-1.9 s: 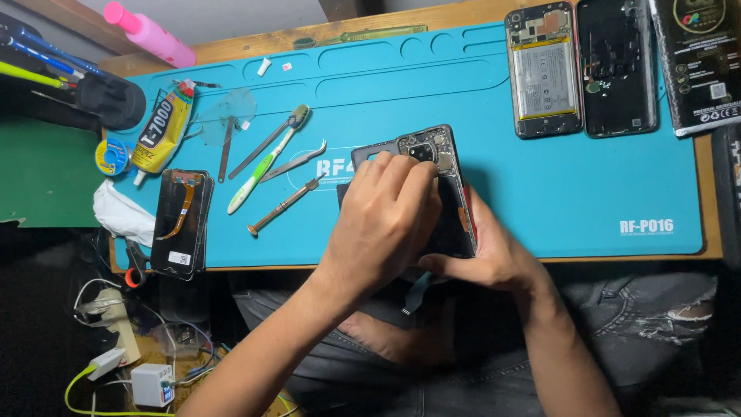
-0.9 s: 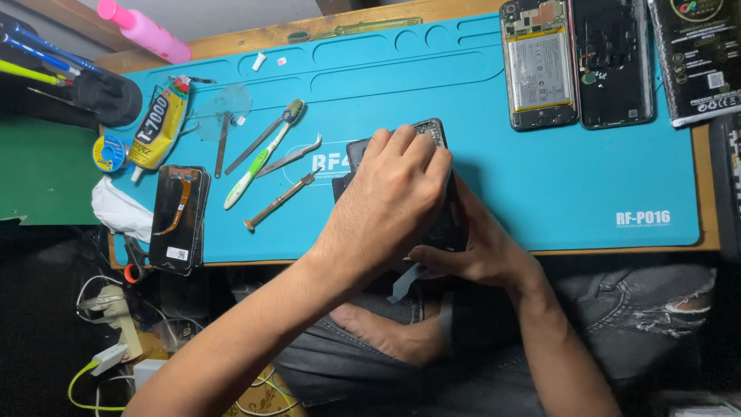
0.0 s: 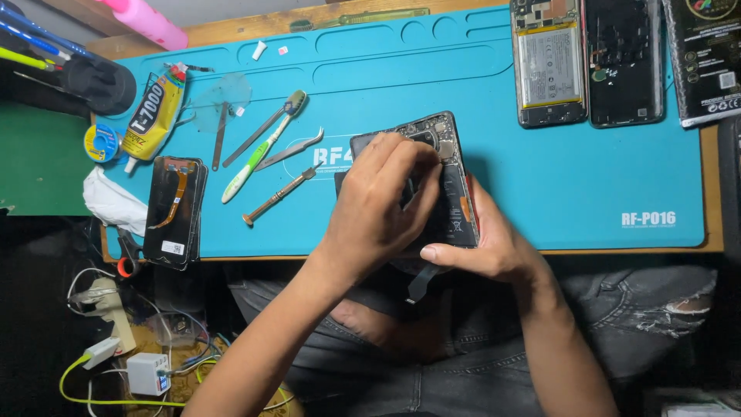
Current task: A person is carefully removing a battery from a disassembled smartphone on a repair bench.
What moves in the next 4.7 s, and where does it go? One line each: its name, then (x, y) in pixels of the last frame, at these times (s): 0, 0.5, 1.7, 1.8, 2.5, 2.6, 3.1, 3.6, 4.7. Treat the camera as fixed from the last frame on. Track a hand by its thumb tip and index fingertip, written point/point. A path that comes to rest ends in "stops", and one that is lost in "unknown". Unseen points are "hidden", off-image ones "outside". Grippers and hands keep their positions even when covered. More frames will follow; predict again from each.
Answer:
right hand: (429, 254)/(427, 177) (425, 264)/(424, 188) (421, 264)/(420, 187) (422, 264)/(421, 187) (421, 264)/(421, 186) (420, 265)/(421, 190) (418, 262)/(419, 191) (419, 261)/(423, 169) (428, 255)/(424, 167)

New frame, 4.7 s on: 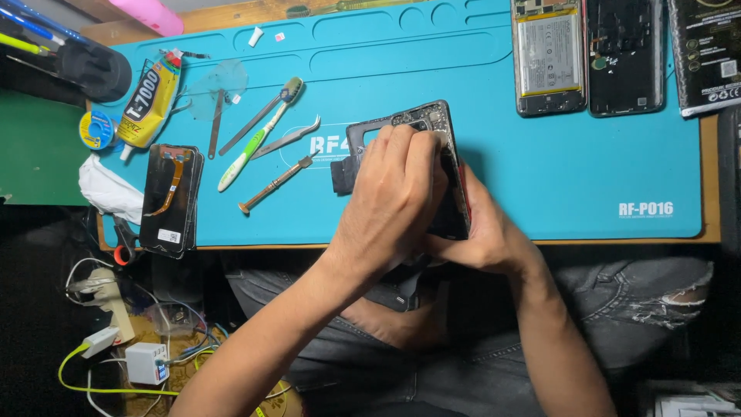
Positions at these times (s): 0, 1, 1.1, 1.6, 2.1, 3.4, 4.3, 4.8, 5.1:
opened smartphone with black battery: (438, 173) (425, 176) (421, 174) (413, 171) (416, 173) (411, 177) (407, 178) (413, 180) (439, 172)
curved metal tweezers: (288, 138) (288, 138) (288, 138) (288, 138) (288, 138) (288, 138) (295, 134) (275, 119) (387, 167)
small brass screwdriver: (279, 181) (279, 181) (279, 181) (279, 181) (279, 181) (259, 174) stops
left hand: (435, 167)/(438, 146) (325, 157)/(327, 154) (326, 161)/(326, 159) (320, 163)/(316, 166) (328, 165)/(326, 170) (253, 174)/(251, 173) (287, 144)/(280, 138) (260, 125)/(262, 117) (370, 182)/(372, 170)
right hand: (427, 245)/(424, 156) (420, 241)/(414, 165) (418, 241)/(413, 162) (406, 222)/(408, 154) (406, 225)/(409, 152) (403, 221)/(408, 145) (397, 225)/(403, 146) (404, 222)/(413, 140) (448, 178)/(447, 141)

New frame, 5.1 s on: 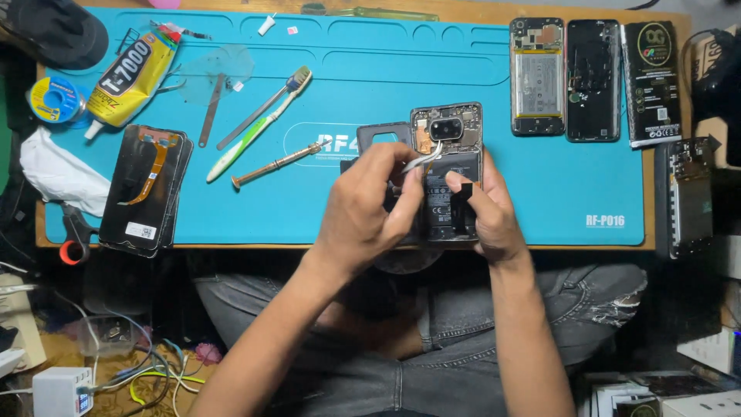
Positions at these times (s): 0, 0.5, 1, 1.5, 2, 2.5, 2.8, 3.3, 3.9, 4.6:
curved metal tweezers: (413, 163) (428, 168) (427, 166) (427, 167) (426, 167) (430, 165) (427, 166) stops
left hand: (417, 171)/(418, 161) (439, 165)/(431, 164) (437, 162)/(432, 160) (438, 164)/(432, 161) (437, 163)/(432, 160) (432, 167)/(432, 164) stops
right hand: (458, 178)/(454, 146) (453, 169)/(450, 136) (451, 169)/(451, 129) (449, 169)/(453, 126) (446, 171)/(446, 127) stops

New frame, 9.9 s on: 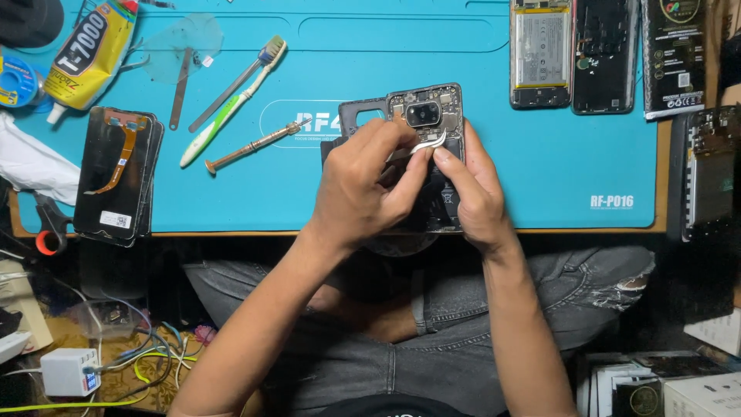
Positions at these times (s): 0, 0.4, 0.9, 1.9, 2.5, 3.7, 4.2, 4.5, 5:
opened smartphone with black battery: (428, 158) (436, 155) (456, 129) (426, 141) (436, 126) (436, 126) (457, 109) (456, 109) (365, 170)
curved metal tweezers: (415, 149) (386, 147) (344, 152) (392, 198) (403, 182) (399, 181) (291, 141) (275, 164) hidden
left hand: (424, 146)/(417, 146) (409, 143)/(391, 126) (387, 162)/(385, 125) (403, 206)/(398, 199) (413, 188)/(409, 188) (409, 188)/(406, 179) (300, 145)/(300, 136) (282, 177)/(277, 159) (285, 156)/(306, 139)
right hand: (440, 152)/(435, 106) (448, 147)/(449, 96) (580, 163)/(472, 98) (436, 196)/(477, 105) (439, 185)/(486, 104) (437, 184)/(485, 111) (453, 170)/(513, 96) (460, 170)/(512, 94) (413, 200)/(430, 104)

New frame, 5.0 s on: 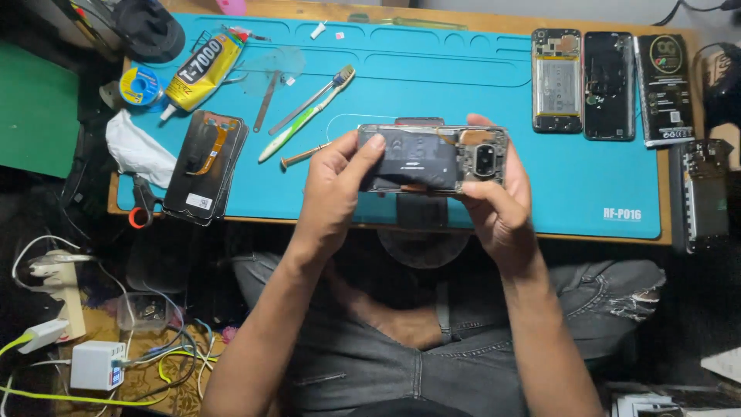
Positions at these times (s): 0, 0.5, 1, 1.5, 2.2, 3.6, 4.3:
opened smartphone with black battery: (433, 160) (354, 134) (368, 134) (367, 135) (366, 134) (442, 159) (450, 149)
curved metal tweezers: hidden hidden hidden hidden hidden (382, 161) (433, 170)
black phone inner back frame: (420, 195) (420, 182) (438, 174) (504, 78) (505, 72) (496, 62) (496, 62)
left hand: (380, 141)/(392, 133) (301, 132)/(309, 120) (320, 146)/(322, 131) (319, 148)/(322, 133) (318, 153)/(325, 135) (392, 158)/(392, 155) (440, 168)/(442, 166)
right hand: (468, 186)/(481, 118) (409, 241)/(429, 118) (418, 225)/(434, 97) (480, 143)/(500, 11) (496, 143)/(500, 14) (435, 193)/(489, 116) (443, 181)/(507, 119)

